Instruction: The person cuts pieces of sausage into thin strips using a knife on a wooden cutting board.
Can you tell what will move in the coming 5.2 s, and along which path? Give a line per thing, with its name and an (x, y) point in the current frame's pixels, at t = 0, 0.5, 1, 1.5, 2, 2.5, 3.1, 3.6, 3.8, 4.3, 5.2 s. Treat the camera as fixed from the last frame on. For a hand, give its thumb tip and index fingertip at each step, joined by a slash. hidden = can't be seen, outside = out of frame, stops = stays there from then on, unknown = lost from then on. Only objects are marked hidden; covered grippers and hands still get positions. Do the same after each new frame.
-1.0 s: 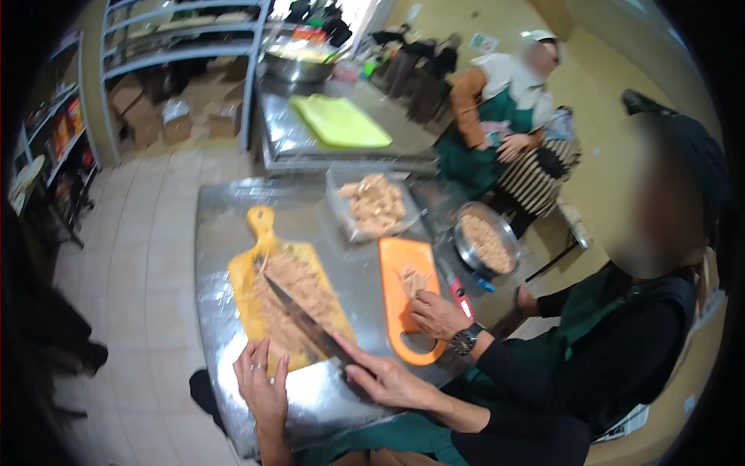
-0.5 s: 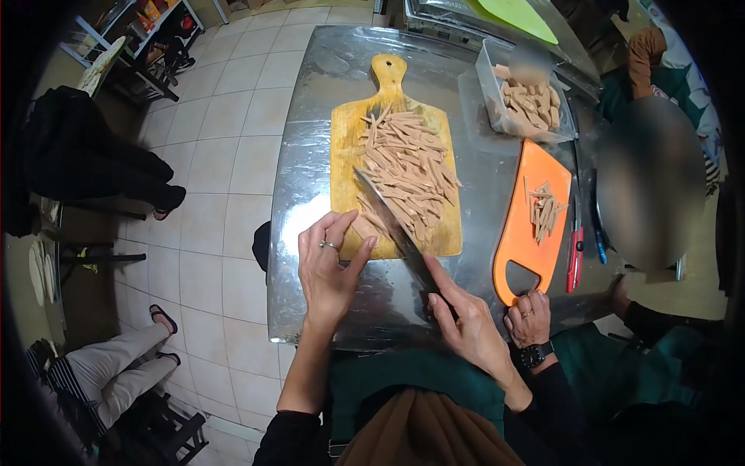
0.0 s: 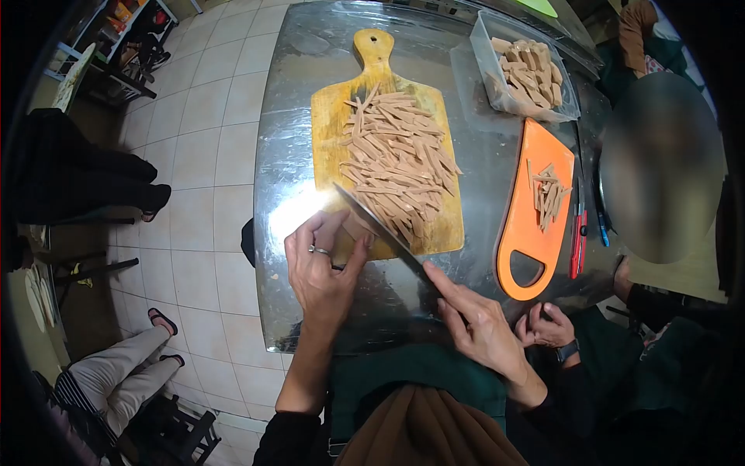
large kitchen knife with black handle: (393, 242) (403, 256) (430, 312) (429, 455) (544, 435) (537, 406) (460, 309) (422, 248) (412, 246) (391, 250) (370, 221)
left hand: (361, 239)/(341, 213) (355, 241)/(341, 217) (358, 234)/(343, 213) (361, 247)/(339, 217) (352, 272)/(328, 249) (359, 248)/(336, 211) (349, 251)/(336, 224) (360, 243)/(341, 213) (357, 244)/(341, 215) (358, 247)/(347, 220) (359, 246)/(346, 219)
right hand: (447, 307)/(430, 260) (435, 307)/(427, 261) (456, 340)/(469, 309) (452, 426)/(458, 458) (531, 429)/(577, 420) (534, 408)/(564, 393) (481, 330)/(487, 313) (463, 303)/(451, 261) (458, 310)/(446, 266) (446, 319)/(426, 269) (425, 287)/(401, 228)

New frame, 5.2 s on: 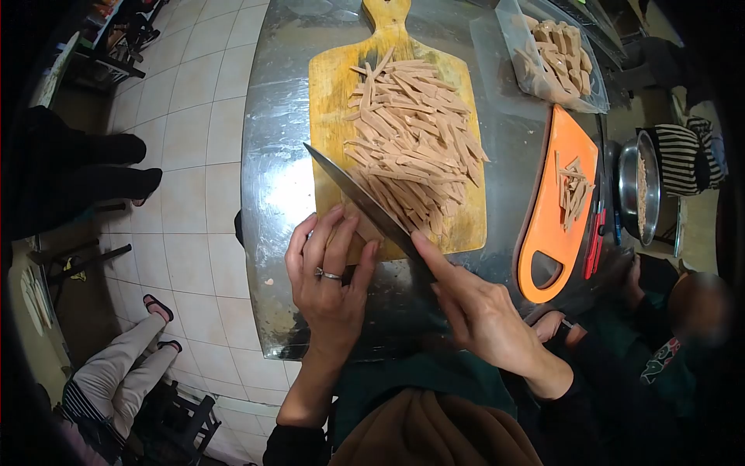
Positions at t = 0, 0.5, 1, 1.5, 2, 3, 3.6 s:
large kitchen knife with black handle: (382, 219) (381, 232) (374, 210) (383, 233) (359, 209) (513, 211) (497, 210)
left hand: (368, 246)/(353, 217) (366, 248)/(352, 217) (364, 243)/(348, 217) (363, 243)/(347, 217) (364, 239)/(346, 214) (288, 247)/(242, 199) (309, 261)/(267, 220)
right hand: (444, 296)/(422, 231) (448, 322)/(423, 261) (427, 285)/(412, 221) (452, 311)/(424, 255) (421, 275)/(394, 214) (499, 287)/(533, 238) (506, 289)/(517, 258)

